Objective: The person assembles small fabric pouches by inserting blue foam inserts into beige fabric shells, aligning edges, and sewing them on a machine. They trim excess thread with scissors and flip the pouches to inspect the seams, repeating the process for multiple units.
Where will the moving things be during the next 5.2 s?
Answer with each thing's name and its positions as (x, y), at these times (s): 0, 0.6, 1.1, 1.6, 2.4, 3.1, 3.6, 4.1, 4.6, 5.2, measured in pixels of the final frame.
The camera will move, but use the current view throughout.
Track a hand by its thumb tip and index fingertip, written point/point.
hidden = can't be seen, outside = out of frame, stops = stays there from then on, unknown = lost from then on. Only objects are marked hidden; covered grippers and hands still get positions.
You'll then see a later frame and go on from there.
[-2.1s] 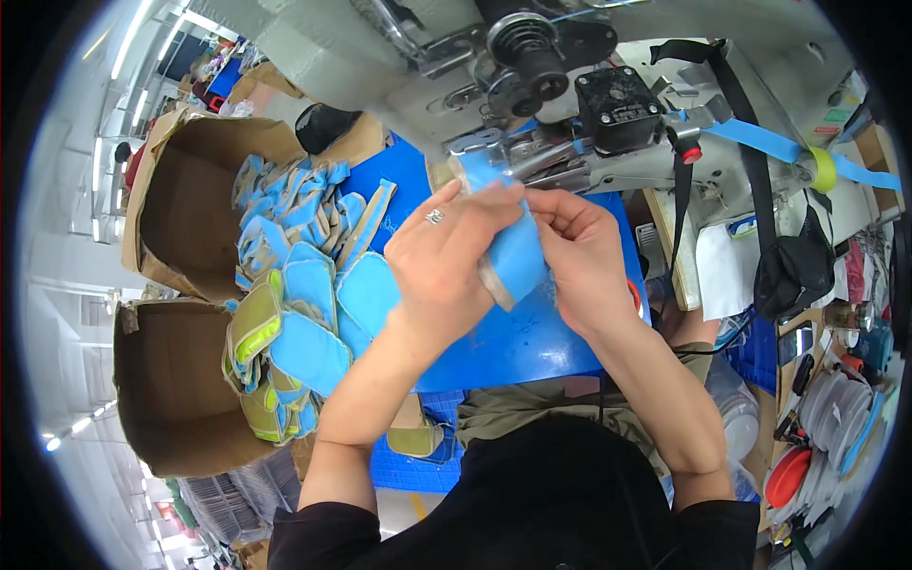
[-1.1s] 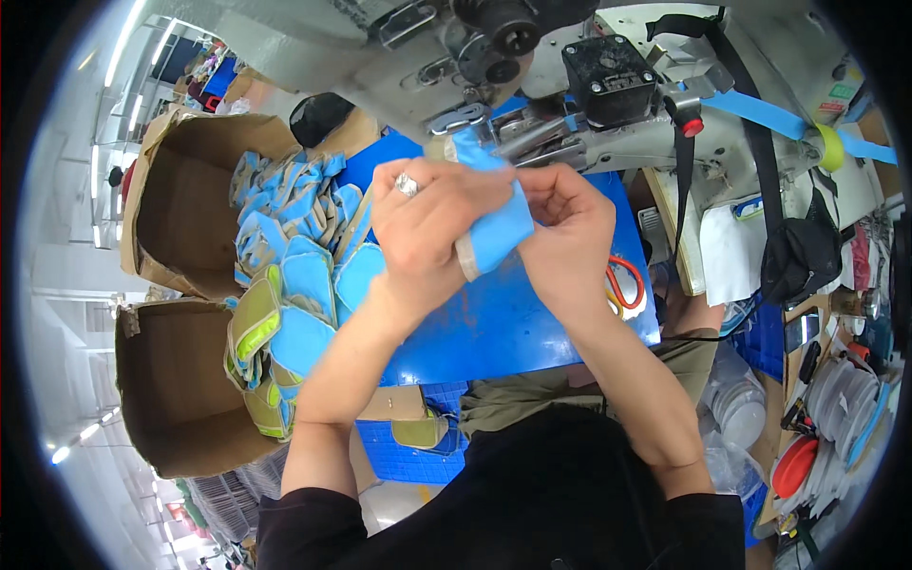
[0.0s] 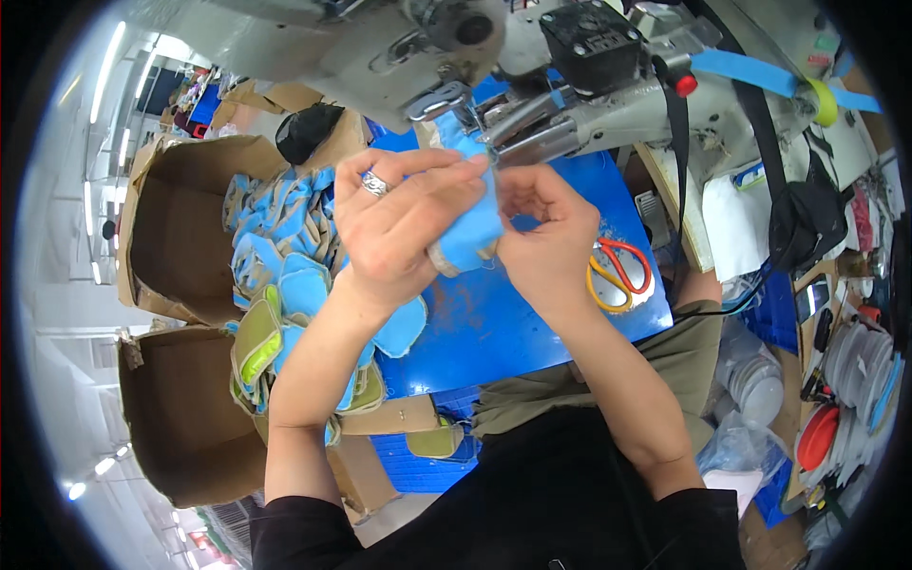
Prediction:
blue and beige zippered fabric pouch: (469, 207) (490, 213) (482, 219) (499, 218) (483, 248) (475, 226) (489, 218) (468, 220) (448, 215) (479, 216)
left hand: (481, 214)/(472, 193) (475, 201)/(484, 181) (486, 214)/(485, 190) (484, 206)/(500, 172) (497, 242)/(477, 217) (507, 241)/(486, 214) (488, 215)/(483, 194) (488, 217)/(463, 181) (474, 203)/(440, 169) (478, 227)/(479, 191)
right hand: (481, 202)/(495, 186) (502, 204)/(501, 177) (491, 204)/(490, 172) (518, 202)/(501, 172) (504, 248)/(507, 213) (508, 218)/(500, 202) (515, 204)/(500, 188) (505, 183)/(488, 171) (498, 206)/(485, 189) (502, 194)/(490, 181)

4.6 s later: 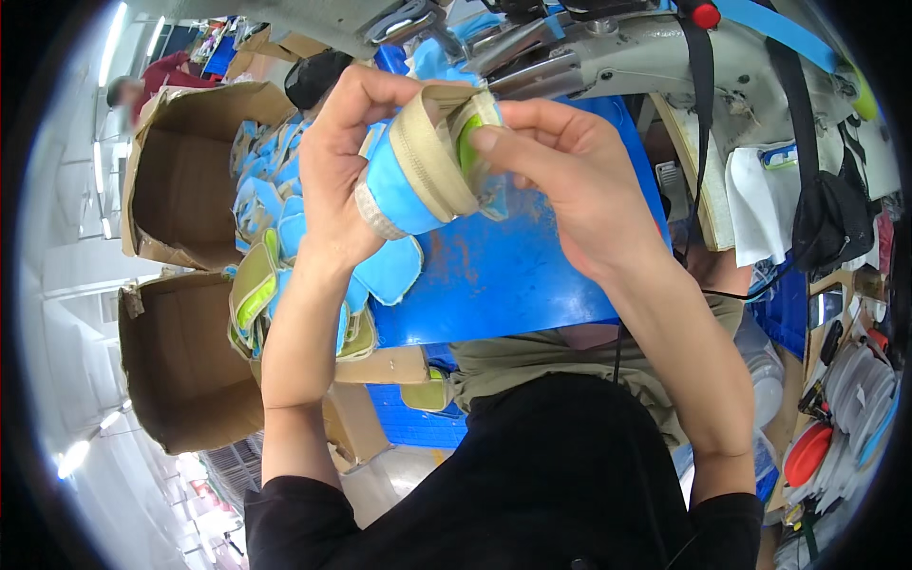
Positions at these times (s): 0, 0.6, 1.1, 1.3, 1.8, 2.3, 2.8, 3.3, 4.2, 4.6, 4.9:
blue and beige zippered fabric pouch: (428, 150) (464, 153) (441, 144) (462, 149) (458, 137) (442, 134) (454, 135) (467, 150) (477, 164) (481, 157) (464, 152)
left hand: (456, 137)/(421, 99) (464, 166)/(464, 124) (463, 157)/(441, 103) (477, 163)/(465, 125) (446, 139)/(436, 95) (417, 86)/(449, 85) (468, 111)/(452, 87) (474, 97)/(451, 69) (499, 107)/(467, 69) (512, 89)/(476, 59) (470, 119)/(447, 99)
right hand: (484, 141)/(476, 124) (492, 129)/(481, 116) (466, 135)/(475, 113) (475, 133)/(480, 115) (481, 113)/(487, 99) (469, 135)/(489, 115) (479, 142)/(493, 121) (493, 136)/(500, 117) (514, 149)/(502, 127) (525, 165)/(512, 141) (516, 186)/(511, 156)

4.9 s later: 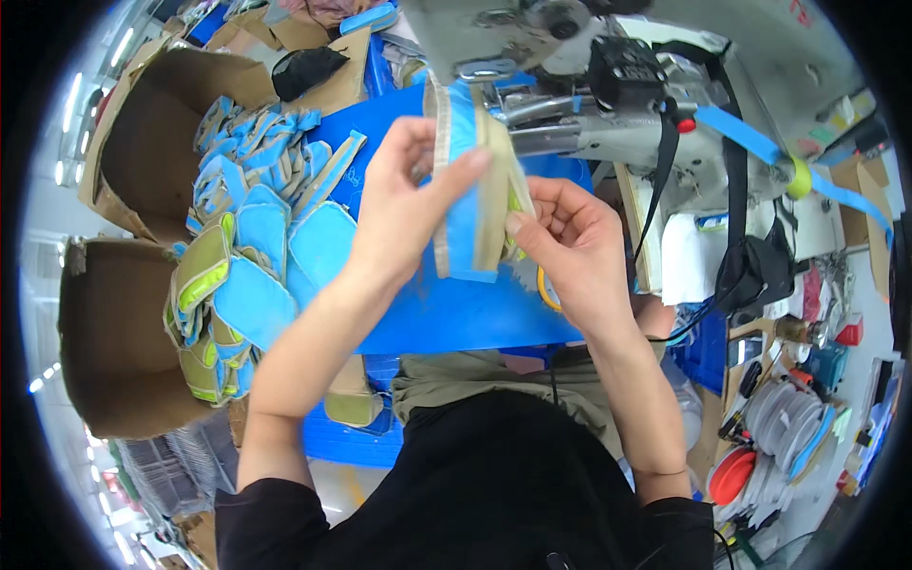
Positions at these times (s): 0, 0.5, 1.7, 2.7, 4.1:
blue and beige zippered fabric pouch: (475, 182) (464, 186) (475, 167) (455, 149) (461, 157)
left hand: (491, 158)/(468, 135) (451, 169)/(469, 164) (501, 153)/(500, 155) (425, 119)/(449, 106) (458, 139)/(479, 137)
right hand: (511, 217)/(508, 193) (501, 224)/(497, 191) (514, 201)/(507, 190) (476, 211)/(498, 214) (500, 180)/(515, 154)

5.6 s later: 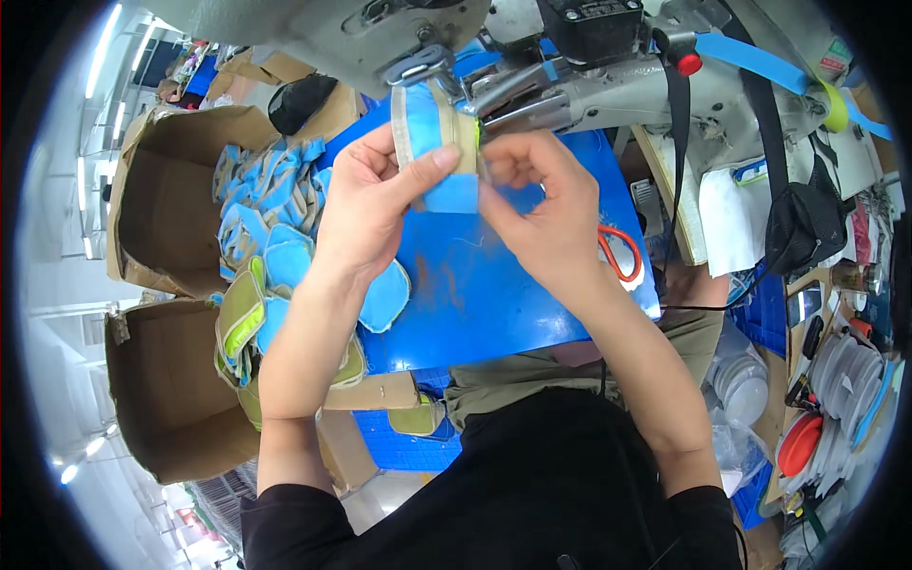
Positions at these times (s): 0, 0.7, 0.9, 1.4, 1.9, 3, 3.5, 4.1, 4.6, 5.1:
blue and beige zippered fabric pouch: (435, 147) (449, 149) (451, 154) (453, 155) (455, 166) (447, 171) (456, 164) (462, 160) (447, 179) (451, 186)
left hand: (447, 156)/(452, 133) (457, 133)/(469, 124) (454, 121)/(463, 116) (457, 140)/(460, 111) (458, 123)/(460, 101) (408, 129)/(437, 125) (445, 128)/(463, 135) (458, 118)/(469, 120) (408, 132)/(446, 125) (426, 152)/(451, 147)
right hand: (481, 182)/(491, 154) (492, 175)/(495, 151) (492, 170)/(494, 145) (490, 179)/(488, 147) (495, 182)/(493, 153) (481, 191)/(477, 164) (494, 191)/(489, 172) (503, 189)/(495, 164) (487, 185)/(481, 156) (486, 197)/(478, 170)

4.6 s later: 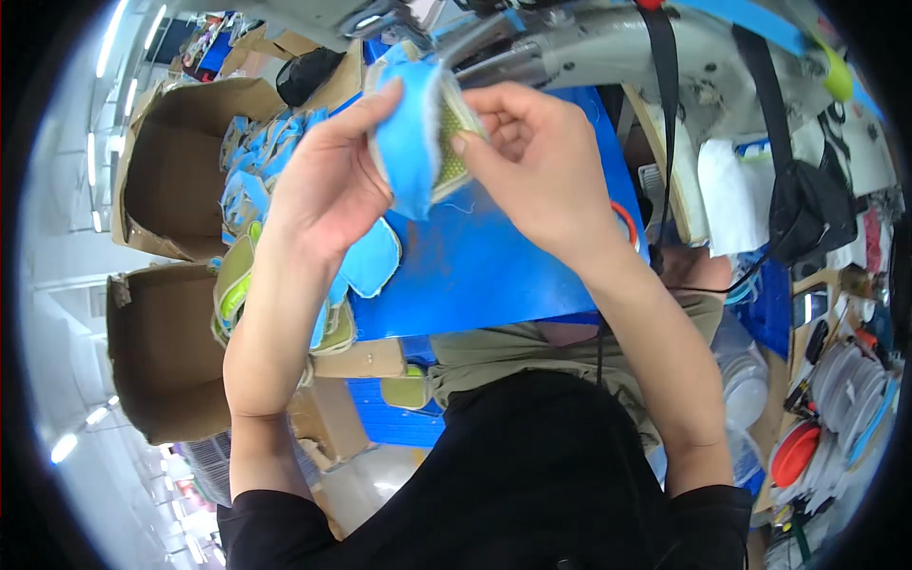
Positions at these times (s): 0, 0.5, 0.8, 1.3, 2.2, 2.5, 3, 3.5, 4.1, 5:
blue and beige zippered fabric pouch: (420, 133) (423, 139) (432, 121) (436, 114) (426, 142) (419, 138) (435, 115) (419, 119) (426, 127) (432, 109)
left hand: (381, 87)/(420, 81) (397, 105)/(426, 103) (453, 97)/(457, 97) (461, 73)/(465, 79) (378, 97)/(417, 93) (415, 110)/(429, 95) (456, 107)/(451, 91) (427, 86)/(428, 81) (419, 92)/(424, 77) (440, 103)/(428, 83)
right hand: (461, 139)/(457, 112) (457, 150)/(452, 124) (471, 156)/(466, 124) (471, 136)/(466, 100) (461, 139)/(458, 104) (466, 141)/(464, 112) (479, 147)/(480, 118) (449, 131)/(460, 117) (467, 132)/(461, 118) (453, 124)/(464, 96)

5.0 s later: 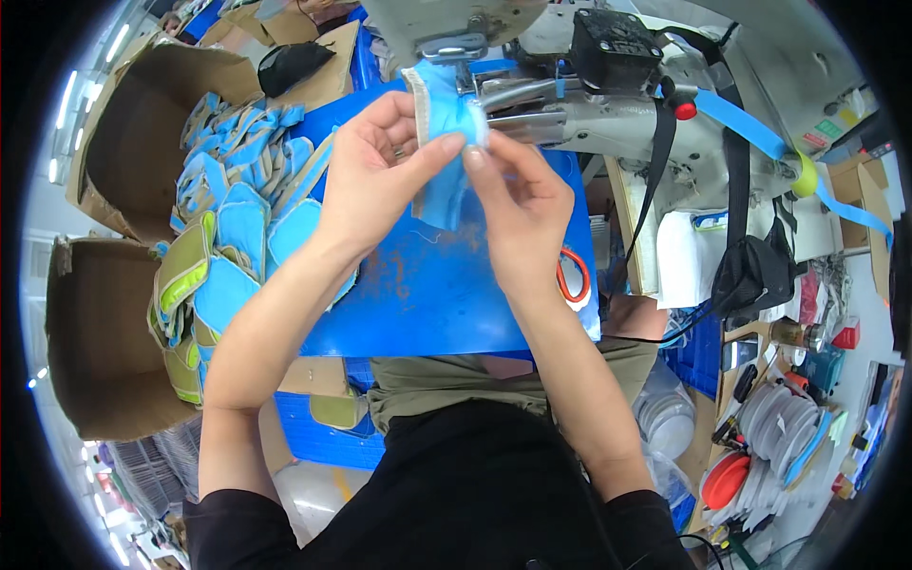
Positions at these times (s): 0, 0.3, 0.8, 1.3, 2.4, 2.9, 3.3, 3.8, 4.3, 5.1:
blue and beige zippered fabric pouch: (446, 142) (446, 135) (457, 164) (454, 165) (456, 207) (467, 182) (468, 185) (461, 194) (445, 133) (438, 112)
left hand: (461, 140)/(449, 116) (466, 141)/(458, 121) (473, 133)/(462, 99) (467, 139)/(454, 93) (450, 101)/(437, 77) (448, 113)/(432, 80) (445, 110)/(425, 80) (449, 116)/(425, 85) (444, 98)/(429, 72) (449, 103)/(460, 113)
right hand: (462, 162)/(476, 136) (467, 161)/(475, 145) (472, 163)/(482, 145) (467, 177)/(479, 156) (484, 158)/(471, 138) (669, 111)/(651, 126) (487, 152)/(487, 143) (481, 164)/(468, 145) (494, 147)/(487, 140) unknown

